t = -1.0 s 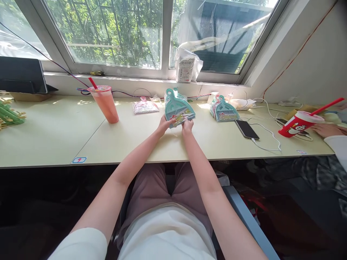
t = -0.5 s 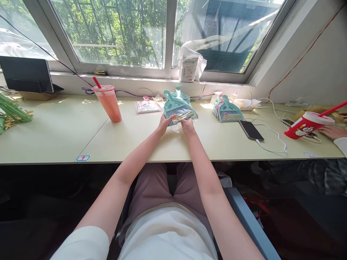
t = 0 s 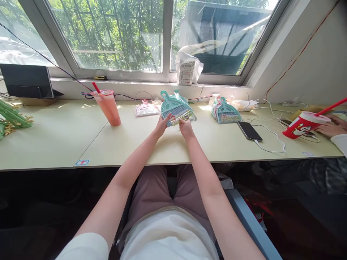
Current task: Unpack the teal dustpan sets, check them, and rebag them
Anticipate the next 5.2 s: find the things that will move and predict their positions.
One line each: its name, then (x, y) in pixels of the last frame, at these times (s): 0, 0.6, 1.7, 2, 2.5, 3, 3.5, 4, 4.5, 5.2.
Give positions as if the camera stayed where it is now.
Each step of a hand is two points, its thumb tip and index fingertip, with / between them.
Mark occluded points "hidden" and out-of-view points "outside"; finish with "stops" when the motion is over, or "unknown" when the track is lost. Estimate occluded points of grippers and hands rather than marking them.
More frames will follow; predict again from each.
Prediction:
teal dustpan set in clear bag: (177, 110) (178, 111) (178, 111) (178, 109) (178, 109) (179, 107) (179, 109) (179, 108) (179, 109) (164, 111)
left hand: (173, 113)/(171, 111) (178, 120)/(175, 114) (177, 120)/(171, 114) (175, 118)/(169, 113) (177, 119)/(170, 112) stops

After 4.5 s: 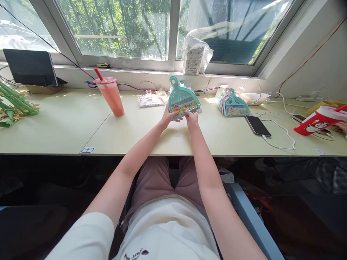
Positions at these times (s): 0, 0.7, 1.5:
teal dustpan set in clear bag: (183, 100) (168, 102) (180, 111)
right hand: (184, 110)/(190, 106) (189, 111)/(188, 100) (194, 113)/(192, 114)

